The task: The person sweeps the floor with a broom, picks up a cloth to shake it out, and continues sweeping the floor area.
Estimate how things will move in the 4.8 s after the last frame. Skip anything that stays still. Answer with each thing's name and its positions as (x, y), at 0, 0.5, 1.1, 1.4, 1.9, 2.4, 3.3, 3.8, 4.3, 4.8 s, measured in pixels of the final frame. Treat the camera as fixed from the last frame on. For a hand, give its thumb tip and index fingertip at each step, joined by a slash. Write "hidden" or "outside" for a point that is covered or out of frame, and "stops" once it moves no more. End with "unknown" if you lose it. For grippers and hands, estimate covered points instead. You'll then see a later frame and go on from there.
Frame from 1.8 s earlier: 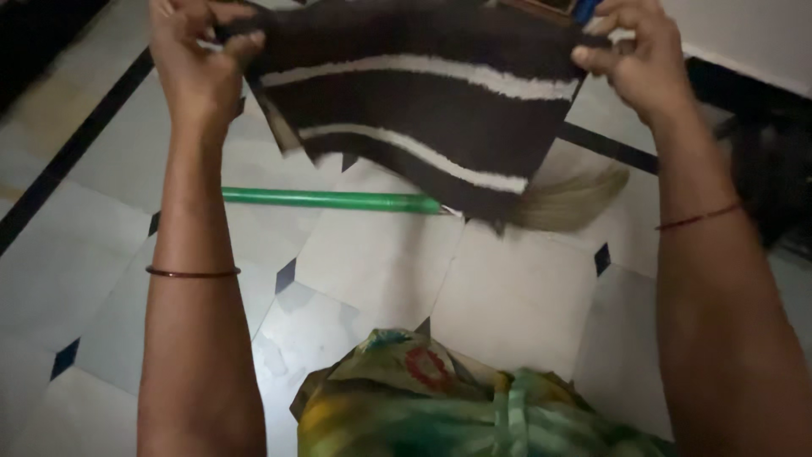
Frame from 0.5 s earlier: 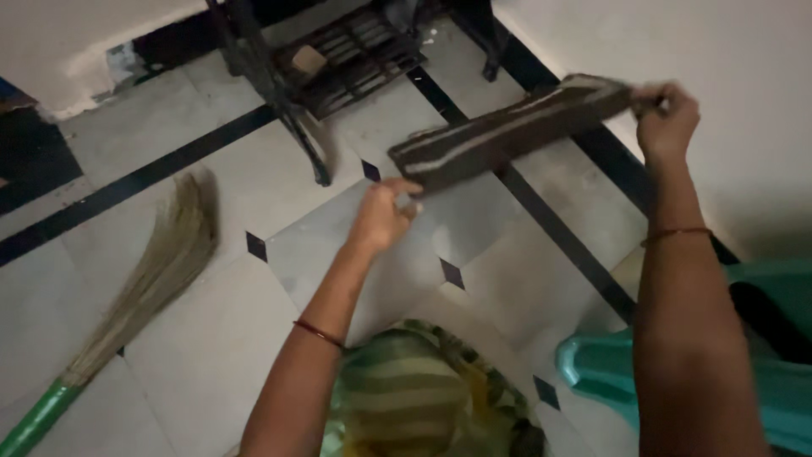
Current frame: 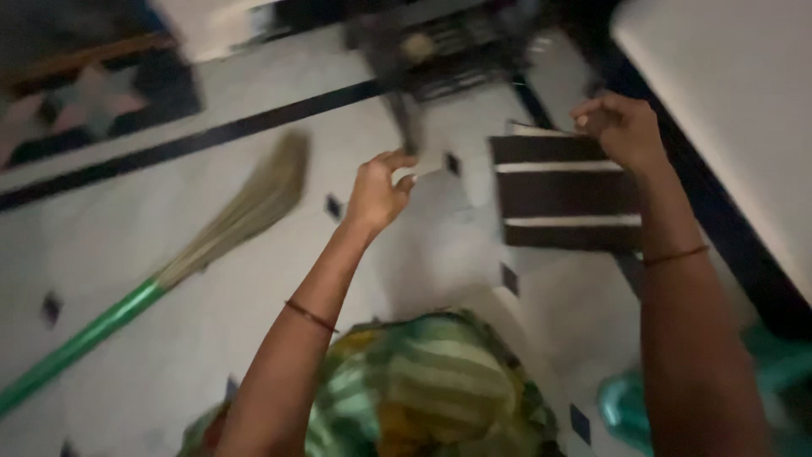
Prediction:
grass broom with green handle: (152, 289) (152, 289) (168, 252) (175, 273) (56, 298) (11, 342) (19, 261) (59, 225) outside outside
left hand: (410, 179)/(413, 160) (140, 298)/(128, 285) (2, 336)/(4, 320) outside outside outside outside (74, 300)/(65, 288) outside outside
right hand: (584, 116)/(581, 114) (323, 200)/(322, 196) (180, 279)/(152, 255) (183, 282)/(161, 277) (167, 266)/(139, 267) (178, 273)/(169, 268) (181, 193)/(181, 181) (194, 166)/(177, 152) (172, 222)/(165, 220) (90, 240)/(78, 237)

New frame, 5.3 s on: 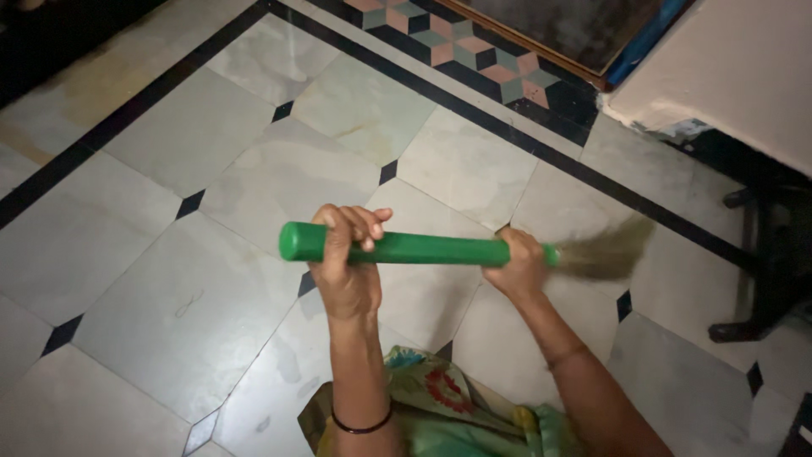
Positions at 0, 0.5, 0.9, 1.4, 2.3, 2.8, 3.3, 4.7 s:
grass broom with green handle: (510, 253) (476, 219) (456, 306) (458, 241) (507, 244) (458, 245) (539, 245) (528, 219)
left hand: (337, 215)/(354, 241) (232, 254)/(256, 280) (209, 224)/(229, 262) (137, 287)/(180, 308) (272, 246)/(283, 283) (251, 251)/(261, 287) (382, 206)/(372, 240) (393, 243)/(377, 278)
right hand: (488, 246)/(498, 248) (454, 224)/(457, 214) (431, 309)/(432, 293) (433, 252)/(431, 236) (483, 246)/(484, 234) (424, 236)/(441, 240) (511, 244)/(511, 235) (499, 214)/(508, 204)

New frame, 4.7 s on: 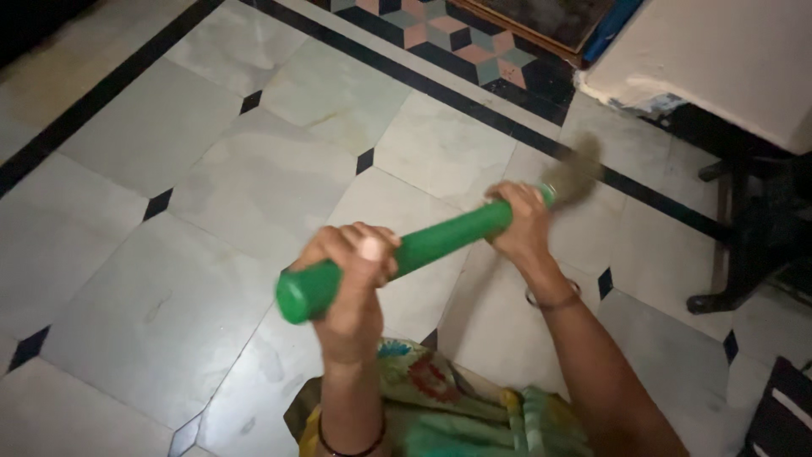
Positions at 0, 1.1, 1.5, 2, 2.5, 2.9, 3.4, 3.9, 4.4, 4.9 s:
grass broom with green handle: (507, 212) (438, 277) (434, 217) (465, 259) (533, 259) (500, 214) (525, 253) (496, 188) (519, 236) (522, 227)
left hand: (371, 242)/(356, 278) (166, 273)/(193, 313) (201, 350)/(219, 357) (252, 269)/(260, 306) (376, 217)/(358, 251) (430, 240)/(402, 273) (371, 210)/(361, 249) (462, 242)/(432, 269) (397, 218)/(377, 267) (405, 266)/(390, 291)
right hand: (480, 206)/(489, 197) (412, 267)/(423, 266) (407, 218)/(409, 208) (431, 245)/(445, 248) (506, 253)/(512, 246) (476, 197)/(490, 198) (473, 248)/(471, 233) (461, 182)/(480, 194) (475, 218)/(494, 232) (484, 205)/(500, 221)

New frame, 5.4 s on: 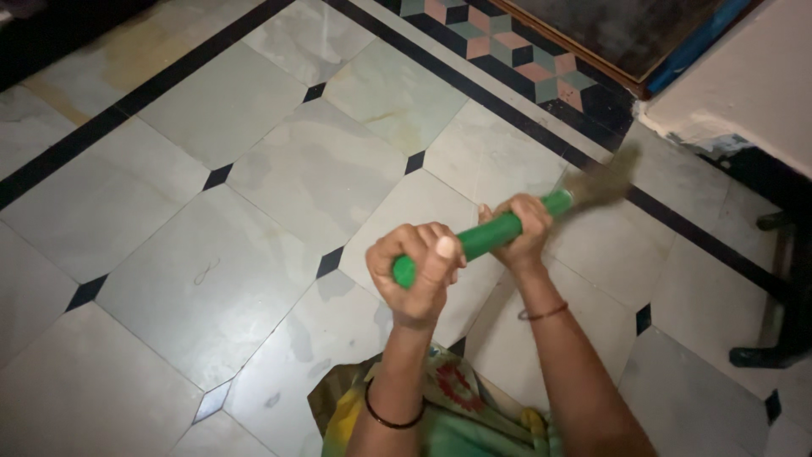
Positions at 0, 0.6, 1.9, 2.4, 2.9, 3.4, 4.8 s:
grass broom with green handle: (533, 215) (568, 243) (558, 192) (533, 212) (573, 274) (514, 201) (532, 328)
left hand: (441, 239)/(424, 275) (460, 225)/(436, 257) (488, 261)/(459, 292) (434, 225)/(417, 267) (404, 207)/(394, 249) (396, 238)/(387, 276) (305, 214)/(307, 242)
right hand: (481, 205)/(500, 220) (506, 223)/(524, 236) (514, 193)/(523, 198) (483, 198)/(497, 208) (501, 252)/(518, 260) (459, 196)/(474, 207) (454, 303)/(458, 299)

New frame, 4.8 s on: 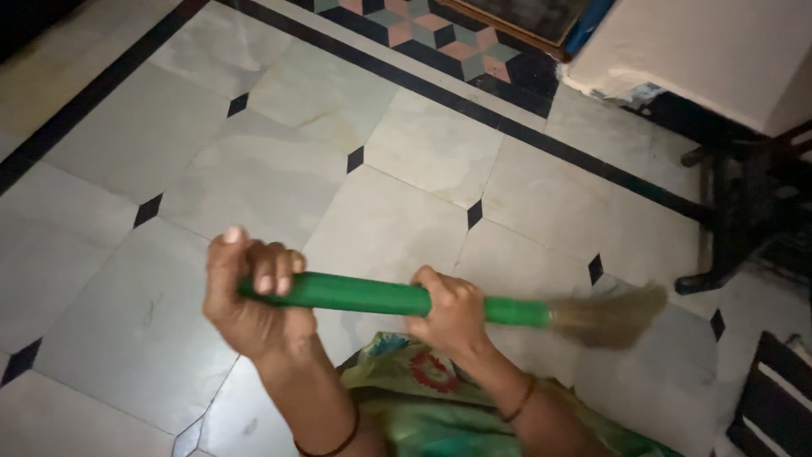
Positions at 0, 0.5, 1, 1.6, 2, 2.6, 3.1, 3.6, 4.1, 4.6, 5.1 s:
grass broom with green handle: (488, 308) (475, 219) (545, 233) (627, 253) (563, 185) (578, 194) (569, 174) (525, 164) (550, 187) (550, 177) (514, 169)
left hand: (233, 235)/(240, 263) (214, 327)/(231, 345) (393, 219)/(389, 254) (542, 253)/(531, 247) (520, 235)/(512, 229) (524, 236)/(517, 228) (533, 287)/(516, 276) (473, 226)/(460, 224) (498, 226)/(480, 220) (389, 244)/(366, 236) (434, 203)/(416, 196)
right hand: (415, 296)/(418, 291) (394, 229)/(409, 237) (466, 231)/(485, 235) (552, 237)/(566, 247) (515, 205)/(519, 195) (527, 211)/(529, 201) (520, 214)/(519, 200) (500, 199)/(486, 193) (516, 214)/(507, 206) (489, 208)/(479, 197) (475, 192)/(465, 182)

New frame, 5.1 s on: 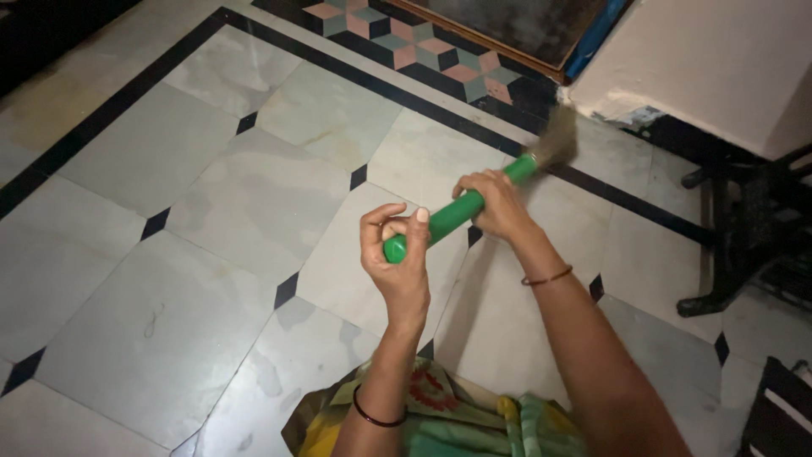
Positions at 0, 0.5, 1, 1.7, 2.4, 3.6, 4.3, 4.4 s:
grass broom with green handle: (504, 182) (542, 191) (507, 163) (507, 144) (419, 121) (248, 297) (216, 328) (192, 330)
left hand: (423, 213)/(406, 207) (442, 217)/(408, 189) (433, 227)/(410, 210) (445, 238)/(391, 201) (409, 222)/(364, 177) (352, 286)/(351, 250) (321, 287)/(327, 262) (298, 294)/(299, 276)
right hand: (470, 205)/(459, 195) (509, 209)/(489, 201) (484, 195)/(464, 189) (472, 175)/(463, 164) (471, 107)/(499, 84) (519, 203)/(516, 233) (464, 200)/(458, 219) (445, 228)/(457, 250)

